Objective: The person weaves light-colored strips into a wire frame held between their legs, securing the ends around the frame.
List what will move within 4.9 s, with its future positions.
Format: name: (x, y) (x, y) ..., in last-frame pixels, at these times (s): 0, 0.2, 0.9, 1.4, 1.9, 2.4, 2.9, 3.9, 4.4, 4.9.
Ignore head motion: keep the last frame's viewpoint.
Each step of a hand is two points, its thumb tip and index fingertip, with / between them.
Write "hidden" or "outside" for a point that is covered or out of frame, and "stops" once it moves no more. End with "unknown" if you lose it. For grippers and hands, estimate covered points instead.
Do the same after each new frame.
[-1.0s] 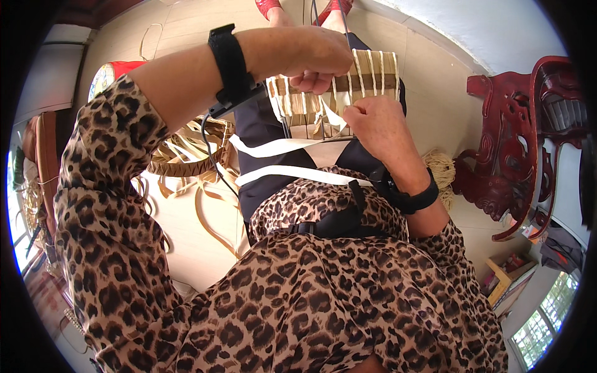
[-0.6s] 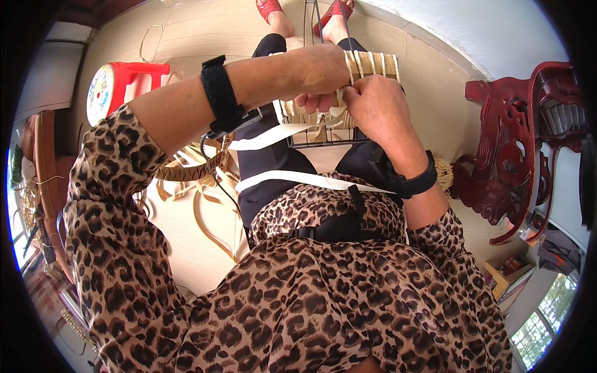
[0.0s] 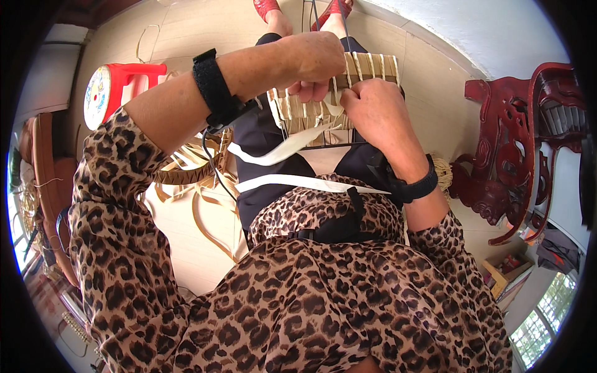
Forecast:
wire frame with woven straw panel: (333, 98) (334, 100) (333, 103) (332, 101) (325, 100) (331, 106) (332, 104) (341, 101) (343, 102) (347, 103)
long cream weaving strip: (294, 144) (297, 149) (296, 154) (294, 145) (296, 146) (304, 151) (304, 146) (308, 145) (308, 145) (323, 142)
left hand: (331, 66)/(332, 77) (336, 55)/(328, 61) (333, 56)/(334, 55) (334, 47)/(333, 49) (318, 56)/(323, 52) (298, 104)/(307, 72) (311, 87)/(311, 66) (312, 80)/(312, 72) (311, 81)/(327, 67) (321, 78)/(328, 70)
right hand: (352, 85)/(360, 96) (355, 91)/(362, 107) (356, 107)/(363, 120) (356, 93)/(364, 102) (335, 65)/(330, 58) (323, 75)/(317, 66) (333, 69)/(326, 63) (357, 50)/(354, 43) (352, 60)/(355, 56) (345, 60)/(353, 53)

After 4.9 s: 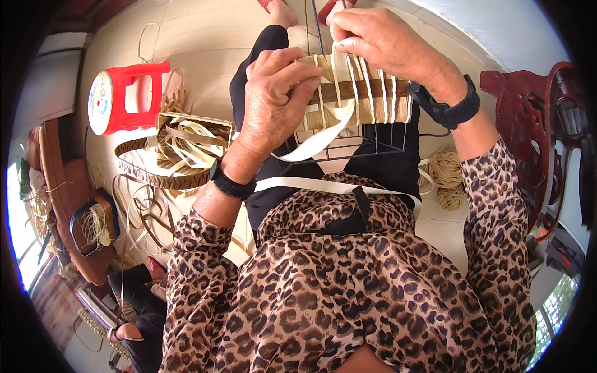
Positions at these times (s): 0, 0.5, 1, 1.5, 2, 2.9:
long cream weaving strip: (322, 140) (348, 138) (346, 134) (349, 130) (348, 134) (336, 162)
left hand: (317, 73)/(323, 64) (312, 70)/(318, 62) (322, 69)/(319, 68) (302, 60)/(313, 53) (305, 71)/(315, 62) (311, 63)/(315, 49)
right hand: (340, 51)/(349, 44) (337, 52)/(343, 50) (336, 56)/(342, 57) (337, 31)/(344, 29) (335, 43)/(335, 36) (321, 95)/(322, 88)

